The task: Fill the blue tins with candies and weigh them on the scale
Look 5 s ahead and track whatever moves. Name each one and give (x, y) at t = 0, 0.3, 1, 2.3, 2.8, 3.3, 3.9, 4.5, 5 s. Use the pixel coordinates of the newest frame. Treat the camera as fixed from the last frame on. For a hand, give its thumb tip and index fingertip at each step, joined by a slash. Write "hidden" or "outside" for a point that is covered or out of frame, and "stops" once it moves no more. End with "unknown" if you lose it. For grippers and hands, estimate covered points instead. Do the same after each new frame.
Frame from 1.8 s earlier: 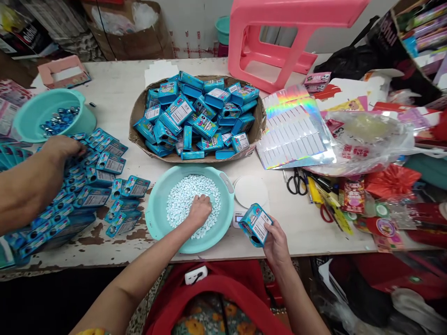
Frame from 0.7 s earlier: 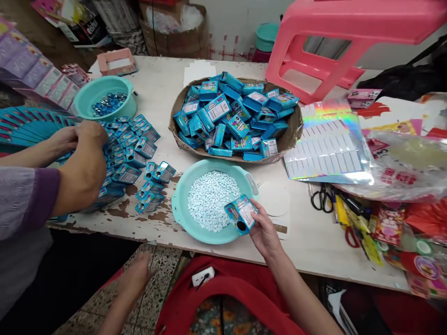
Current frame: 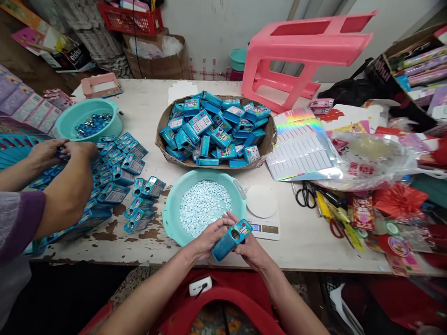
blue candy tin: (231, 240) (241, 229) (238, 244) (223, 214) (225, 213) (229, 212) (238, 207) (237, 199) (218, 209)
handful of pale blue candies: hidden hidden hidden (213, 203) (216, 202) (223, 204) hidden hidden hidden
left hand: (227, 229)/(233, 225) (212, 191)/(207, 185) (221, 224)/(211, 213) (211, 187)/(209, 195) (217, 184)/(217, 191) (220, 187)/(221, 192) (219, 191)/(218, 193) (215, 234)/(210, 234) (201, 192)/(202, 197)
right hand: (234, 248)/(230, 219) (245, 228)/(241, 220) (241, 241)/(237, 233) (217, 217)/(220, 207) (219, 217)/(224, 206) (222, 217)/(227, 205) (235, 213)/(242, 202) (235, 202)/(242, 195) (214, 214)/(219, 203)

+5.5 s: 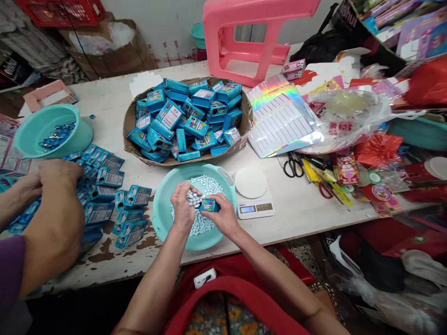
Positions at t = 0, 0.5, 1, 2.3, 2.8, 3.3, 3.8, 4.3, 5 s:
blue candy tin: (207, 206) (211, 207) (212, 208) (254, 178) stops
blue candy tin: hidden hidden hidden (170, 136) (212, 191) (209, 229) (229, 237) (261, 231) (291, 223)
left hand: (188, 184)/(189, 191) (193, 183)/(195, 190) (194, 182)/(196, 189) (181, 142)/(166, 130) (210, 200)/(206, 184) (208, 219)/(212, 224) (204, 222)/(204, 221) (219, 199)/(213, 205) (259, 165)/(256, 169)
right hand: (202, 214)/(204, 201) (206, 212)/(209, 198) (207, 211)/(210, 198) (258, 177)/(263, 170) (232, 206)/(238, 181) (216, 236)/(216, 213) (231, 239)/(232, 222) (267, 230)/(267, 218) (299, 220)/(297, 213)

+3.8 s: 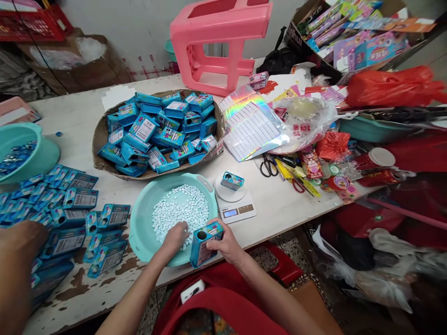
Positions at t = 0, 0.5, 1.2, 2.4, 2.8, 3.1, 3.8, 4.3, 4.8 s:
blue candy tin: (232, 181) (232, 181) (232, 181) (103, 199) stops
blue candy tin: (206, 244) (236, 233) (265, 221) (217, 236) (207, 236) (209, 238) (207, 235) (184, 224) (181, 222)
left hand: (186, 231)/(187, 231) (197, 207)/(192, 213) (231, 168)/(231, 172) (119, 198)/(122, 201) (198, 194)/(197, 192) (185, 232)/(185, 227) unknown
right hand: (206, 246)/(209, 228) (240, 231)/(242, 219) (271, 217)/(270, 210) (220, 227)/(218, 221) (210, 227)/(210, 221) (213, 230)/(213, 222) (210, 228)/(213, 220) (182, 229)/(183, 218) (174, 228)/(177, 217)

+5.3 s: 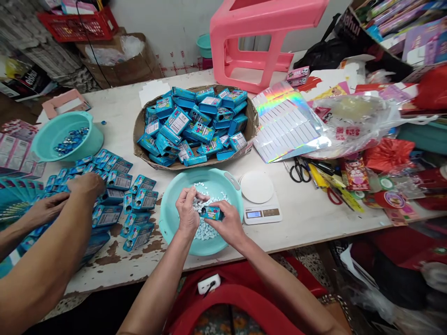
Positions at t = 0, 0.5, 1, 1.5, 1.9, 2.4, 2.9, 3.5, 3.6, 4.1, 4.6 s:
blue candy tin: (211, 213) (210, 210) (225, 197) (227, 195) (218, 204) (211, 213) (211, 211) (213, 209) (213, 210) (254, 192) (260, 182)
left hand: (195, 188)/(198, 195) (194, 190)/(197, 194) (193, 193)/(194, 196) (222, 231)/(216, 227) (203, 207)/(201, 214) (194, 190)/(195, 193) (195, 189)/(197, 195) (198, 186)/(202, 197) (198, 185)/(201, 198) (196, 176)/(196, 175) unknown
right hand: (206, 216)/(210, 206) (206, 215)/(209, 203) (220, 203)/(224, 192) (223, 199)/(229, 190) (215, 208)/(219, 198) (208, 218)/(210, 207) (207, 215)/(210, 204) (209, 213)/(211, 202) (209, 214)/(212, 203) (253, 195)/(259, 185) (272, 186)/(282, 175)

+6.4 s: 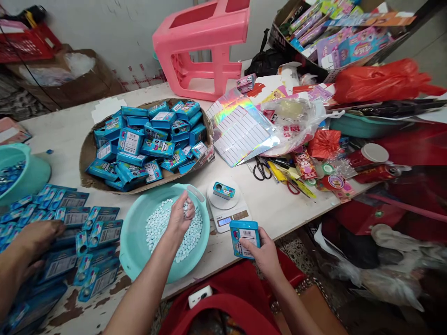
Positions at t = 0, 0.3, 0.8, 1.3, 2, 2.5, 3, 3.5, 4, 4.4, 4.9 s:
blue candy tin: (245, 239) (255, 233) (257, 226) (256, 228) (261, 231) (256, 237) (258, 237) (264, 234) (262, 235) (263, 235) (259, 234)
handful of pale blue candies: (187, 207) (213, 179) (215, 176) (215, 177) (193, 187) (184, 222) hidden hidden hidden hidden hidden
left hand: (188, 192)/(189, 202) (211, 162)/(211, 171) (214, 161)/(213, 170) (209, 160)/(212, 171) (191, 174)/(194, 179) (189, 210)/(189, 212) (221, 193)/(219, 193) (221, 188)/(224, 186) (220, 187)/(225, 186) (198, 188)/(198, 188) (214, 195)/(216, 194)
right hand: (242, 239)/(246, 232) (252, 230)/(256, 225) (254, 224)/(257, 220) (253, 226)/(257, 222) (258, 229)/(261, 224) (253, 235)/(257, 230) (257, 236)/(259, 230) (262, 232)/(265, 228) (260, 233)/(262, 229) (260, 234)/(263, 230) (256, 233)/(259, 228)

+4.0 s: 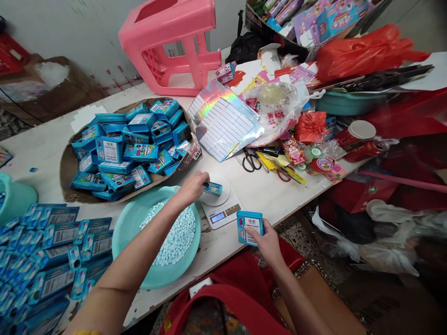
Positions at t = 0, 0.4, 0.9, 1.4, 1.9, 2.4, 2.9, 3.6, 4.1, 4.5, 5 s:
blue candy tin: (213, 188) (213, 188) (213, 188) (213, 188) (191, 186) (100, 233) (94, 238) stops
blue candy tin: (250, 228) (251, 229) (247, 228) (251, 229) (249, 231) (197, 242) (201, 235) (188, 279) (181, 280) (178, 281) (157, 254)
handful of pale blue candies: hidden hidden hidden hidden hidden hidden hidden hidden hidden (170, 258) (120, 264)
left hand: (204, 186)/(209, 184) (180, 190)/(181, 190) (198, 195)/(200, 193) (201, 183)/(206, 181) (179, 199)/(179, 198) (99, 237)/(95, 243) (181, 256)/(185, 247) (154, 222)/(150, 219) (188, 223)/(188, 215) (174, 263)/(174, 260) (117, 245)/(125, 247)
right hand: (247, 227)/(251, 222) (247, 228)/(252, 223) (243, 227)/(248, 221) (249, 229)/(252, 223) (248, 230)/(250, 223) (193, 246)/(198, 231) (202, 231)/(203, 222) (184, 275)/(189, 262) (177, 278)/(181, 265) (174, 278)/(178, 263) (156, 262)/(158, 248)

